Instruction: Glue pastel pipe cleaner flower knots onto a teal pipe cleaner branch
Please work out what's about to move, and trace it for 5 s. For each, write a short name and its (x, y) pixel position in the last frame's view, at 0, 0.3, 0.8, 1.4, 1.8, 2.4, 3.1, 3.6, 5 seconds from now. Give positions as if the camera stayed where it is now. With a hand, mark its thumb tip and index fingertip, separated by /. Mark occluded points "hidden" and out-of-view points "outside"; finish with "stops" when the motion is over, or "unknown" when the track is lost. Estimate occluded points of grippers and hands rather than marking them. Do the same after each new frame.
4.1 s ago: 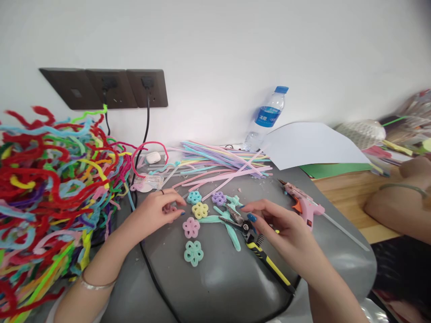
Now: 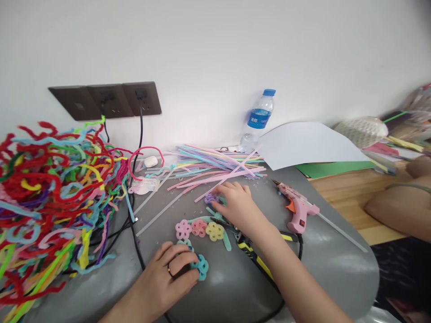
purple pipe cleaner flower: (210, 197) (207, 194) (220, 253) (215, 260) (220, 260) (224, 260) (253, 226) (237, 225) (162, 202)
left hand: (191, 270)/(198, 275) (190, 267)/(196, 249) (191, 268)/(200, 269) (196, 255)/(204, 254) (204, 252)/(210, 256) (216, 255)/(214, 262) (112, 175)/(111, 179) (151, 210)/(159, 206) (158, 204)/(161, 194)
right hand: (215, 200)/(213, 197) (210, 194)/(206, 191) (228, 252)/(222, 249) (223, 258)/(216, 262) (227, 256)/(220, 258) (225, 253)/(225, 260) (256, 229)/(254, 228) (241, 227)/(239, 227) (256, 268)/(263, 270)

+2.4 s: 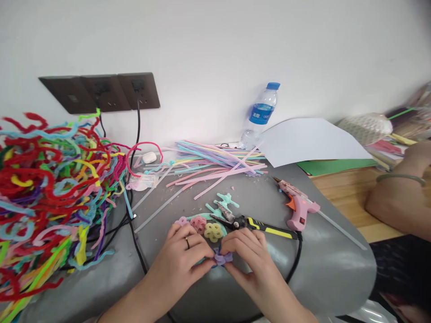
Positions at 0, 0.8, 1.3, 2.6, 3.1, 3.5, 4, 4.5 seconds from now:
purple pipe cleaner flower: (223, 258) (252, 224) (236, 223) (160, 199) (143, 189) (152, 185) hidden hidden
teal pipe cleaner branch: (218, 212) (218, 212) (218, 212) (218, 212) (218, 212) (218, 212) (211, 194) (202, 193)
black and yellow pliers: (242, 223) (242, 223) (242, 223) (242, 223) (246, 228) (252, 223) (243, 211) (235, 205)
left hand: (214, 252)/(213, 259) (107, 172)/(105, 176) (149, 208)/(157, 203) (156, 201)/(159, 190) (136, 186)/(139, 175) (194, 198)/(199, 199) (207, 195)/(201, 199) (194, 198)/(191, 199)
right hand: (224, 251)/(223, 258) (255, 227)/(254, 225) (240, 225)/(238, 224) (254, 265)/(261, 267) (254, 258)/(257, 257) (247, 247)/(247, 247) (239, 235)/(239, 238) (234, 229)/(234, 232)

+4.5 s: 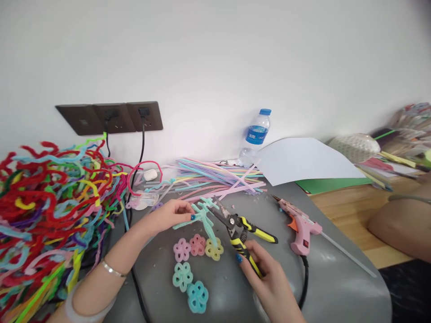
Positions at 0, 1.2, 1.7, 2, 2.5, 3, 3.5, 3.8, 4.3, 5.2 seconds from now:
teal pipe cleaner branch: (203, 214) (185, 203) (187, 207) (187, 207) (187, 207) (187, 207) (187, 207) (187, 207) (187, 207) (189, 195)
black and yellow pliers: (237, 228) (211, 179) (210, 183) stops
pink hot glue gun: (302, 223) (302, 223) (302, 223) (308, 225) (320, 227) (291, 233) (228, 219) (232, 220) (261, 223) (255, 228)
left hand: (195, 220)/(192, 220) (178, 207)/(177, 210) (178, 211)/(182, 212) (175, 208)/(181, 210) (176, 219)/(183, 221) (175, 219)/(181, 221) (166, 214)/(173, 214) (157, 206)/(161, 199) (164, 202)/(167, 202) (173, 192)/(169, 189)
right hand: (237, 254)/(237, 257) (214, 191)/(211, 189) (278, 227)/(287, 240) unknown

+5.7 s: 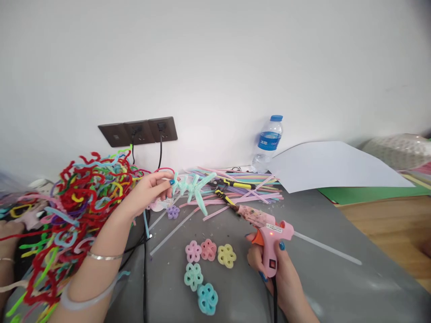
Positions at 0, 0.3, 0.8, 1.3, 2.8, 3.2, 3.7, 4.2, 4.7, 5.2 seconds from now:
teal pipe cleaner branch: (193, 188) (194, 195) (196, 202) (198, 209) stops
pink hot glue gun: (269, 231) (270, 230) (271, 231) (270, 230) (218, 223) (214, 223) (215, 223) (219, 225) (210, 227) (207, 227)
left hand: (176, 184)/(175, 181) (178, 187)/(177, 190) (188, 197)/(186, 192) (194, 197)/(194, 197) (174, 212)/(182, 211) (175, 214)/(183, 214) stops
right hand: (275, 237)/(247, 237) (277, 237)/(246, 233) (279, 236)/(248, 235) (278, 237)/(249, 238) (223, 232)/(230, 263) (217, 232)/(225, 260) (218, 233)/(231, 267) (224, 235)/(235, 274) (215, 237)/(230, 273) (212, 239)/(226, 272)

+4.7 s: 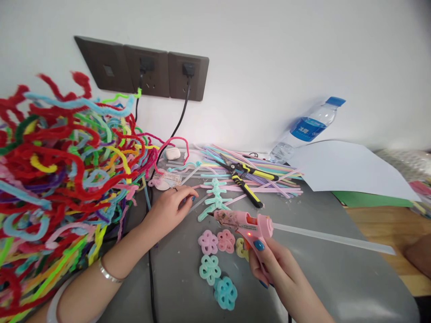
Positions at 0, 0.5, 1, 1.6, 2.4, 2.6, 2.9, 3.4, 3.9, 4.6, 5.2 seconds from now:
coral pipe cleaner flower: (226, 241) (226, 241) (226, 241) (226, 241) (226, 241) (226, 241) (226, 241) (226, 241) (223, 244) (232, 228) (216, 209)
pink hot glue gun: (251, 225) (246, 225) (243, 225) (257, 226) (339, 236) (355, 244) (353, 237) (342, 234) stops
right hand: (254, 238)/(263, 276) (249, 239)/(257, 273) (246, 240)/(256, 270) (259, 241)/(262, 269) (346, 237)/(319, 244) (358, 238)/(340, 245) (353, 220)/(342, 239) (340, 256)/(346, 260) (233, 240)/(225, 241) (246, 232)/(236, 235) (223, 211)/(220, 217)

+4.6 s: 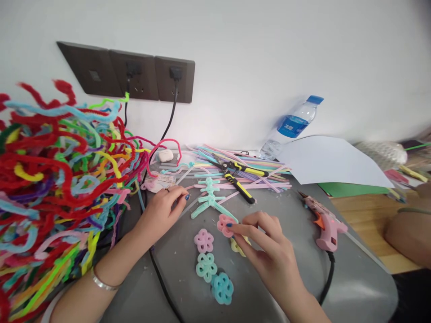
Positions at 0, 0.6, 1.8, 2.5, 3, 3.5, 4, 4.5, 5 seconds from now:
coral pipe cleaner flower: (226, 225) (210, 208) (206, 211) stops
light pink pipe cleaner flower: (204, 240) (204, 240) (204, 240) (204, 240) (204, 240) (204, 240) (204, 240) (205, 242) (193, 226)
left hand: (184, 197)/(188, 199) (184, 196)/(188, 199) (184, 196)/(187, 199) (183, 197)/(187, 199) (184, 197)/(188, 199) (184, 197)/(188, 199) (184, 197)/(188, 199) (203, 238)/(203, 232) (188, 219)/(184, 224)
right hand: (238, 227)/(229, 231) (217, 209)/(214, 215) (207, 210)/(204, 208) (209, 207)/(207, 208) (208, 205)/(206, 207) (207, 205)/(206, 208) (211, 203)/(210, 205) (251, 233)/(245, 230) (256, 233)/(249, 229)

